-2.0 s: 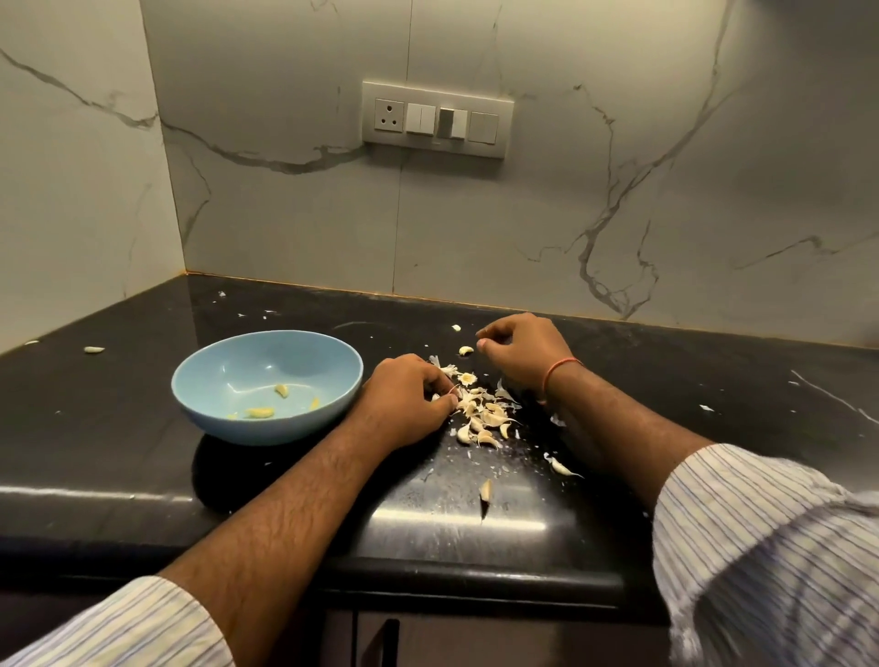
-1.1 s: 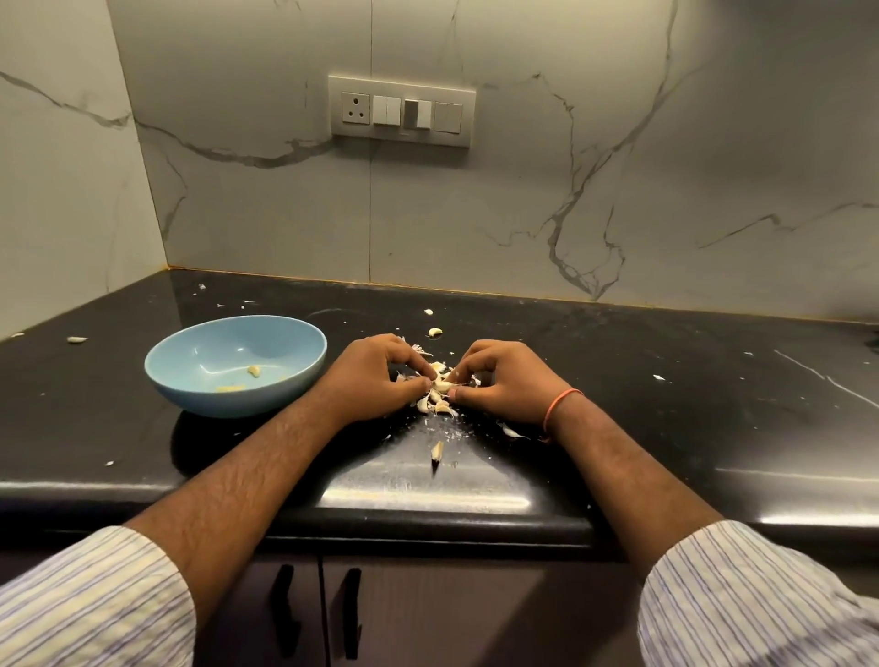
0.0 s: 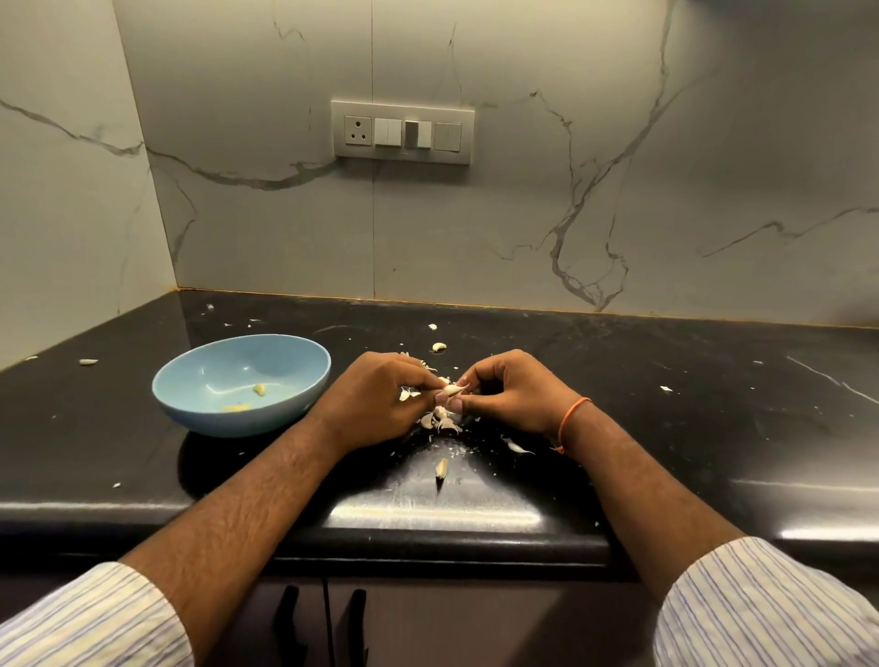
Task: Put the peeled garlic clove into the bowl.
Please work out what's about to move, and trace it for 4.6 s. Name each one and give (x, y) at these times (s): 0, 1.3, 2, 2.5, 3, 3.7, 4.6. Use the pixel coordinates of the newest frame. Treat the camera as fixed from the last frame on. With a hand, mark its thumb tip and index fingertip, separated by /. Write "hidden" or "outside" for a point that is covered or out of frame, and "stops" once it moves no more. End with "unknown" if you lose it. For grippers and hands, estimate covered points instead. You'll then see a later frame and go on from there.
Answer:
small garlic clove: (452, 391) (492, 363) (460, 378) (438, 365) (440, 364) (440, 356) (448, 371)
left hand: (446, 396)/(450, 384) (437, 370)/(441, 366) (444, 386)/(450, 351) (434, 367)/(443, 349) (436, 369)/(440, 354) (432, 366)/(432, 360) (431, 375)/(439, 350)
right hand: (451, 404)/(455, 399) (490, 363)/(490, 360) (461, 379)/(466, 382) (445, 368)/(447, 373) (446, 370)/(446, 366) (449, 361)/(447, 357) (446, 368)/(451, 386)

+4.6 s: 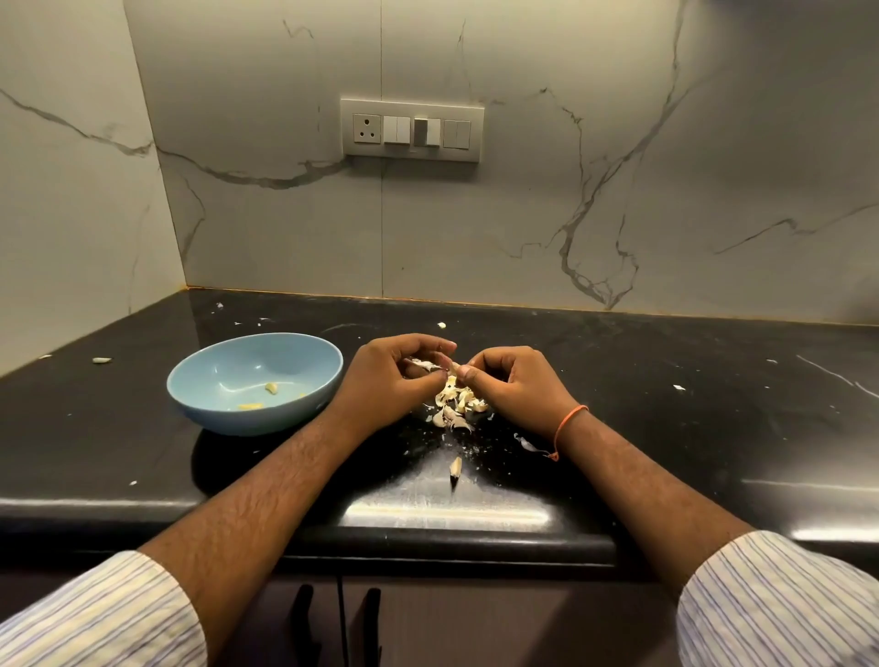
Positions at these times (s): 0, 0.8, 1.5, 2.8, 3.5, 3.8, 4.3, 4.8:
left hand: (443, 374)/(451, 349) (454, 372)/(452, 358) (449, 379)/(447, 374) (451, 356)/(452, 349) (443, 359)/(449, 360) (439, 352)/(445, 359) (446, 382)/(450, 368) (457, 382)/(456, 373)
right hand: (458, 367)/(463, 385) (454, 372)/(458, 380) (461, 377)/(458, 357) (466, 365)/(464, 353) (455, 376)/(446, 389) (458, 371)/(447, 374) (454, 387)/(462, 389) (459, 378)/(460, 367)

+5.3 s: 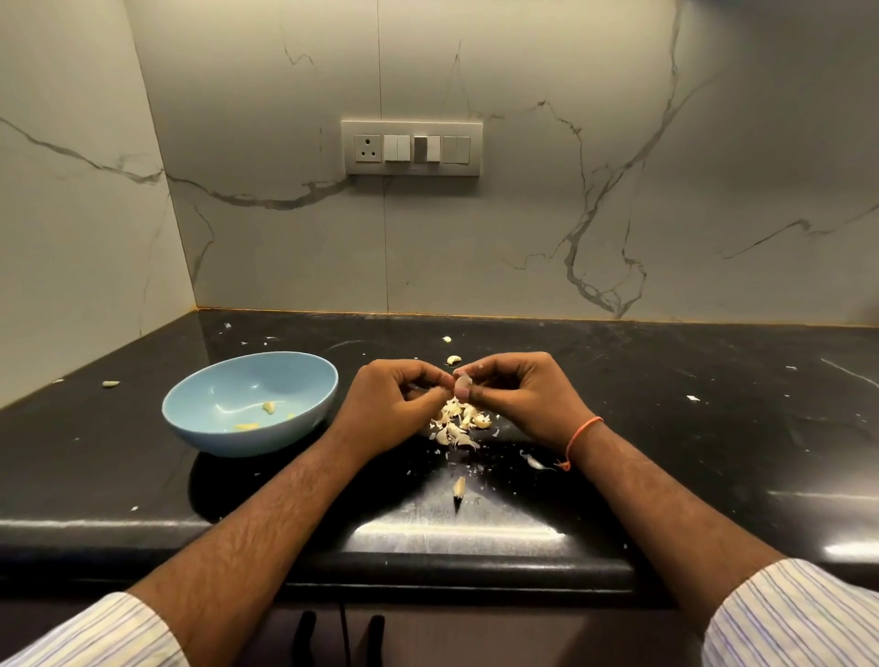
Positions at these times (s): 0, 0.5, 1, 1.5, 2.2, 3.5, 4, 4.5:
right hand: (462, 394)/(461, 375) (463, 394)/(457, 378) (462, 393)/(459, 387) (456, 381)/(454, 374) (459, 384)/(465, 389) (468, 377)/(467, 362) (463, 386)/(462, 367) (462, 393)/(456, 377)

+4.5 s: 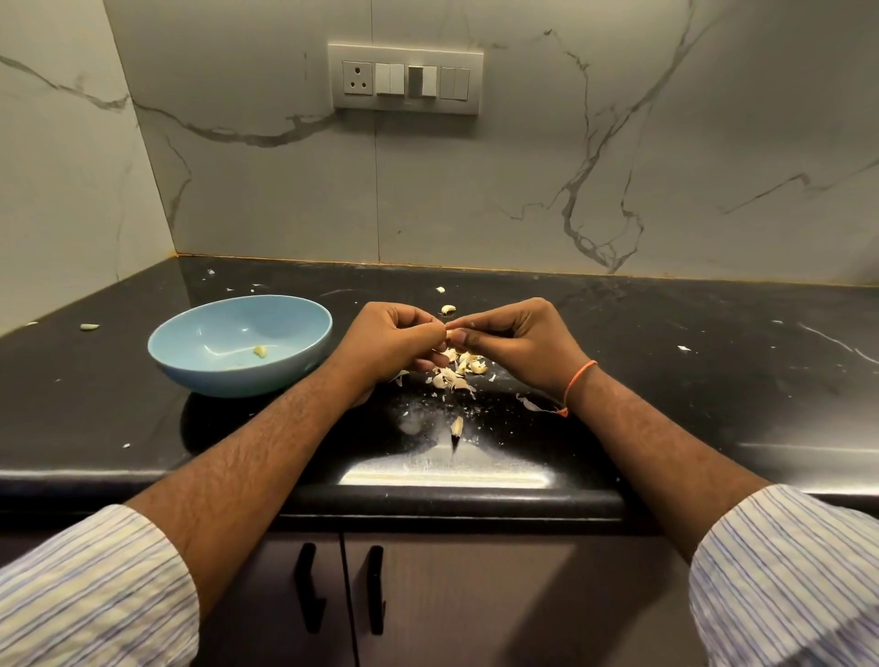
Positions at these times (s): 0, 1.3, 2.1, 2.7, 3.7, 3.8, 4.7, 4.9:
small garlic clove: (448, 333) (458, 326) (460, 336) (455, 332) (461, 329) (459, 332) (300, 315) (292, 351)
left hand: (439, 332)/(442, 338) (449, 333)/(448, 324) (456, 346)/(453, 331) (446, 337)/(447, 335) (453, 347)/(451, 333) (448, 338)/(448, 327) (257, 299)/(260, 295) (239, 308)/(240, 301)
right hand: (460, 336)/(454, 321) (469, 325)/(465, 312) (466, 333)/(465, 328) (464, 330)/(461, 320) (466, 337)/(464, 298) (464, 340)/(463, 297) (297, 323)/(292, 283) (300, 326)/(291, 289)

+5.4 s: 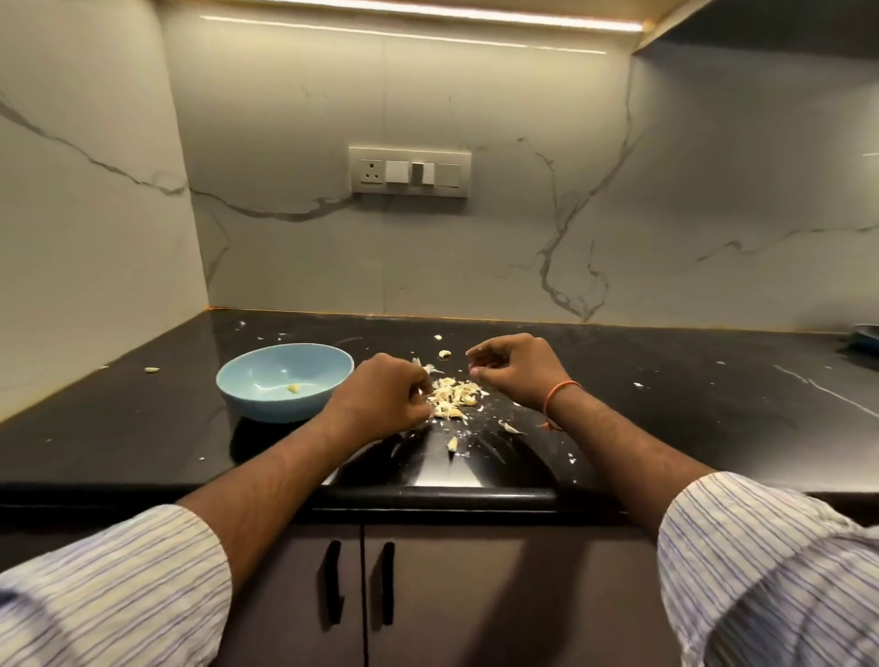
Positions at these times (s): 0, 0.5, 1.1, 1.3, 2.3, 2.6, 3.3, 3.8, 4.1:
small garlic clove: hidden hidden hidden hidden (462, 392) (462, 387) (459, 366) (489, 395) (496, 404)
left hand: (428, 400)/(431, 393) (449, 375)/(447, 374) (450, 393)/(453, 388) (448, 392)/(451, 388) (460, 397)/(457, 392) (461, 387)/(455, 393) (458, 379)/(457, 377) (445, 376)/(450, 374) (442, 379)/(450, 373)
right hand: (474, 375)/(469, 360) (462, 388)/(459, 386) (470, 387)/(468, 391) (480, 379)/(473, 382) (465, 393)/(468, 392) (462, 387)/(467, 389) (469, 368)/(466, 364) (489, 398)/(492, 393) (493, 396)/(496, 394)

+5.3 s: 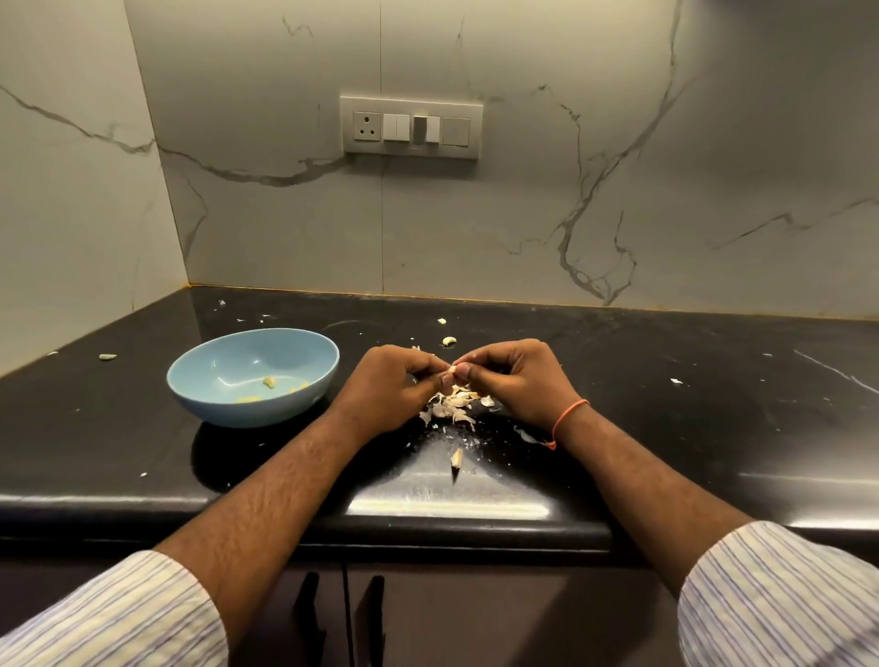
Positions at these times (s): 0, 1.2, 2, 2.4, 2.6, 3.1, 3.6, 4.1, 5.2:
small garlic clove: (452, 370) (455, 364) (453, 365) (455, 373) (457, 366) (454, 369) (453, 371) (454, 366) (468, 360)
left hand: (452, 377)/(455, 375) (444, 363)/(443, 361) (451, 372)/(451, 361) (456, 379)/(453, 367) (459, 375)/(457, 358) (451, 369)/(448, 361) (443, 368)/(445, 368) (442, 365)/(443, 367) (440, 375)/(440, 354)
right hand: (462, 370)/(458, 367) (470, 369)/(460, 365) (462, 369)/(461, 362) (454, 369)/(462, 382) (459, 362)/(456, 376) (462, 370)/(461, 366) (463, 372)/(460, 370) (462, 361)/(465, 367) (473, 360)/(472, 355)

